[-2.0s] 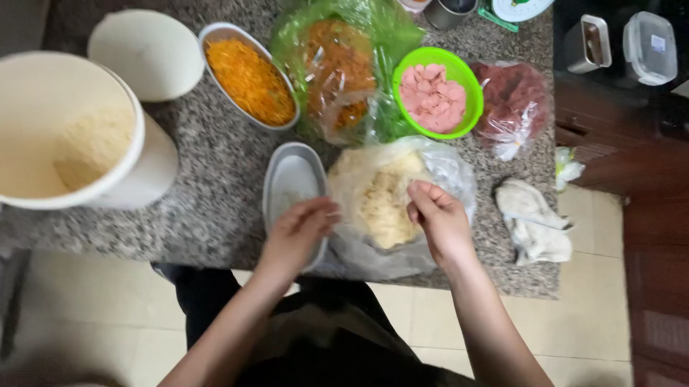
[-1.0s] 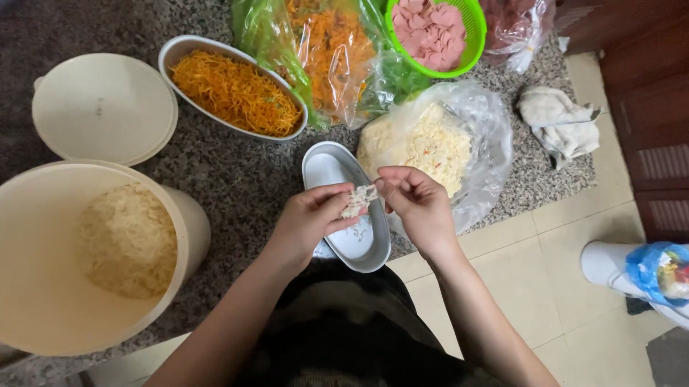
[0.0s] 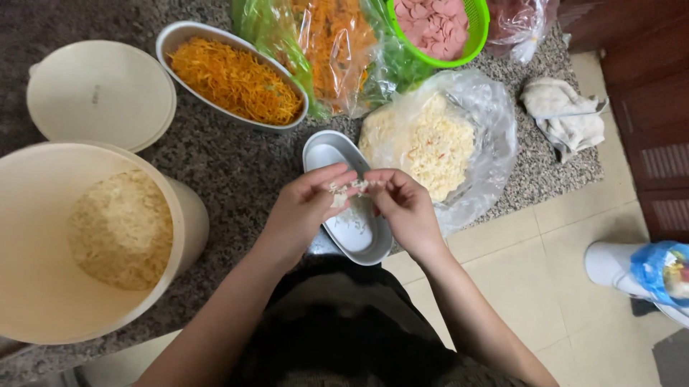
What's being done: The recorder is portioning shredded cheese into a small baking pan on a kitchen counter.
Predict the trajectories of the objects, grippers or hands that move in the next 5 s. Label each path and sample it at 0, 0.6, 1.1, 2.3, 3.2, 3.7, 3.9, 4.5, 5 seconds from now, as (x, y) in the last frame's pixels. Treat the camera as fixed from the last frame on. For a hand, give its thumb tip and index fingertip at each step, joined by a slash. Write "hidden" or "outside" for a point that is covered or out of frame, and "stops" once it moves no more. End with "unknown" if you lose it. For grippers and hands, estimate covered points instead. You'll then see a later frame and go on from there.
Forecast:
larger clump of shredded white cheese: hidden hidden hidden hidden (441, 144) (418, 162) (362, 181) (357, 191) (352, 190)
left hand: (332, 195)/(343, 164) (341, 198)/(342, 156) (338, 196)/(335, 160) (326, 197)/(336, 171) (318, 200)/(324, 184) (362, 152)/(380, 149) (349, 151)/(374, 150) (355, 171)/(366, 161) (369, 183)/(368, 180)
right hand: (371, 187)/(365, 180) (355, 198)/(355, 193) (379, 184)/(376, 182) (429, 171)/(431, 167) (444, 146)/(442, 144) (434, 154)/(426, 152) (401, 163)/(394, 152) (374, 181)/(376, 172) (376, 183)/(378, 181)

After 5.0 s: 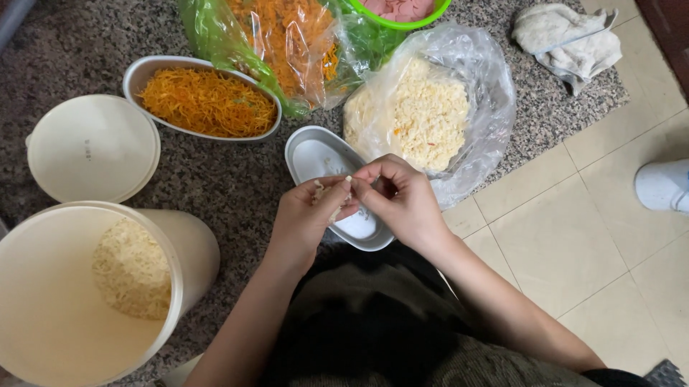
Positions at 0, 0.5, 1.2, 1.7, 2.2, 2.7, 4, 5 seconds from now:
larger clump of shredded white cheese: (332, 198) (327, 197) (320, 204) (320, 199) (319, 198) (311, 202) (318, 194) (311, 196)
left hand: (347, 187)/(351, 181) (339, 186)/(345, 189) (335, 189)/(338, 190) (339, 195)/(340, 193) (339, 194)/(341, 192) (321, 187)/(324, 188) (340, 185)/(341, 188) (324, 181)/(326, 180)
right hand: (354, 187)/(356, 183) (371, 179)/(367, 178) (383, 168)/(378, 169) (348, 191)/(347, 188) (352, 183)/(351, 183) (365, 168)/(364, 170) (345, 187)/(347, 183) (345, 172)/(343, 176)

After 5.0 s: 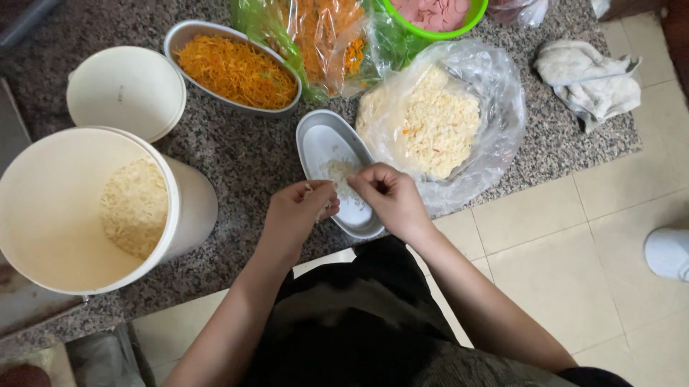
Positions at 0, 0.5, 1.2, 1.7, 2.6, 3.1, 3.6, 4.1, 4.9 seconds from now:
small oval metal baking pan: (341, 174) (341, 174) (334, 171) (347, 164) (359, 169) stops
larger clump of shredded white cheese: (319, 199) (316, 209) (311, 203) (337, 193) (364, 184) (360, 183) (354, 183) stops
left hand: (333, 187)/(334, 188) (313, 188)/(328, 185) (306, 190)/(322, 176) (336, 177)/(349, 164) (363, 177)/(368, 157) (361, 179)/(361, 155) (360, 181)/(353, 153) (367, 176)/(359, 160) (365, 176)/(359, 162)
right hand: (354, 181)/(351, 184) (352, 193)/(354, 181) (372, 162)/(354, 149) (375, 159)/(368, 153) (394, 166)/(395, 163) (376, 174)/(381, 166) (371, 177)/(372, 173) (388, 167)/(385, 165) (391, 168)/(387, 163)

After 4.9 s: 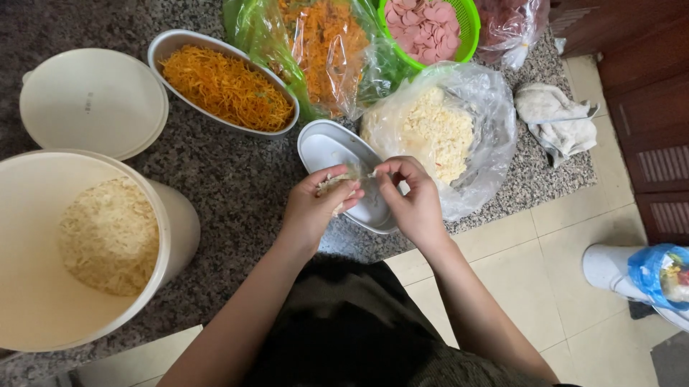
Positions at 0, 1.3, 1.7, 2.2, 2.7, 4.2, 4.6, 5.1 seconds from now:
larger clump of shredded white cheese: (336, 189) (339, 192) (333, 192) (336, 190) (336, 189) (341, 198) (347, 199) (339, 203)
left hand: (354, 184)/(346, 168) (359, 191)/(350, 172) (353, 188)/(345, 170) (358, 197)/(347, 172) (358, 191)/(349, 172) (339, 170)/(349, 167) (354, 189)/(353, 181) (351, 189)/(349, 177)
right hand: (381, 177)/(377, 171) (374, 181)/(369, 182) (372, 184)/(370, 180) (363, 192)/(363, 189) (364, 192)/(364, 188) (354, 195)/(355, 186) (364, 188)/(360, 189) (376, 184)/(375, 177)

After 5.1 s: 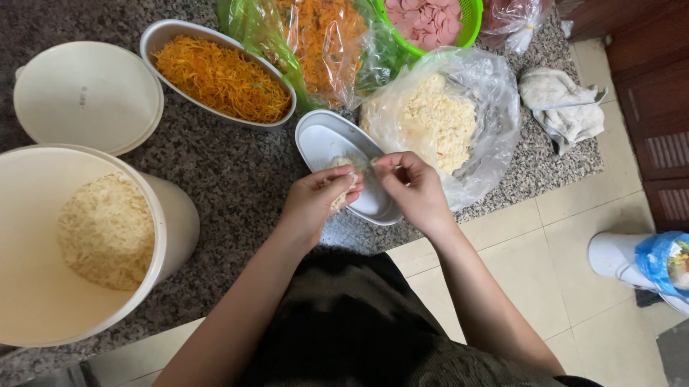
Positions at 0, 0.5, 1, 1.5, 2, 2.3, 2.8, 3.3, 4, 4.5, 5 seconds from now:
larger clump of shredded white cheese: (340, 193) (338, 190) (338, 192) (342, 195) (314, 172) (322, 167) (338, 178) (338, 186) (327, 187) stops
left hand: (352, 179)/(350, 168) (342, 169)/(348, 166) (342, 175)/(348, 166) (348, 181)/(349, 168) (311, 169)/(316, 140) (325, 178)/(323, 141) (349, 183)/(346, 150) (354, 181)/(351, 167) stops
right hand: (377, 174)/(377, 167) (377, 175)/(376, 168) (379, 169)/(378, 166) (361, 182)/(362, 176) (396, 166)/(393, 160) (376, 177)/(372, 169) (357, 176)/(355, 175) (362, 175)/(359, 177) (383, 166)/(383, 160) (380, 171)/(377, 169) (369, 179)/(367, 176)

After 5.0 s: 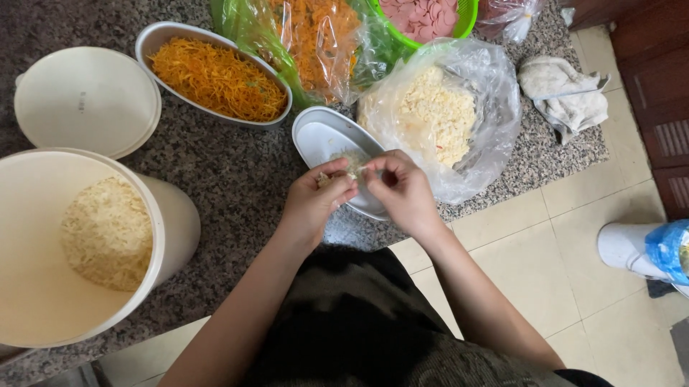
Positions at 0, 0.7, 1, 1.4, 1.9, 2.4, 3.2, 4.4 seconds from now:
larger clump of shredded white cheese: (329, 182) (331, 186) (336, 185) (340, 186) (337, 188) (338, 183) (338, 193) (338, 194)
left hand: (351, 179)/(346, 162) (351, 178)/(346, 160) (335, 157)/(345, 152) (351, 179)/(351, 161) (353, 180)/(353, 168) (356, 182)/(351, 165) (350, 172)/(354, 171) (352, 172)/(353, 177)
right hand: (367, 176)/(366, 173) (377, 170)/(373, 162) (360, 182)/(361, 173) (365, 178)/(362, 173) (376, 166)/(375, 165) (359, 182)/(362, 178) (368, 178)/(363, 175) (381, 170)/(376, 169)

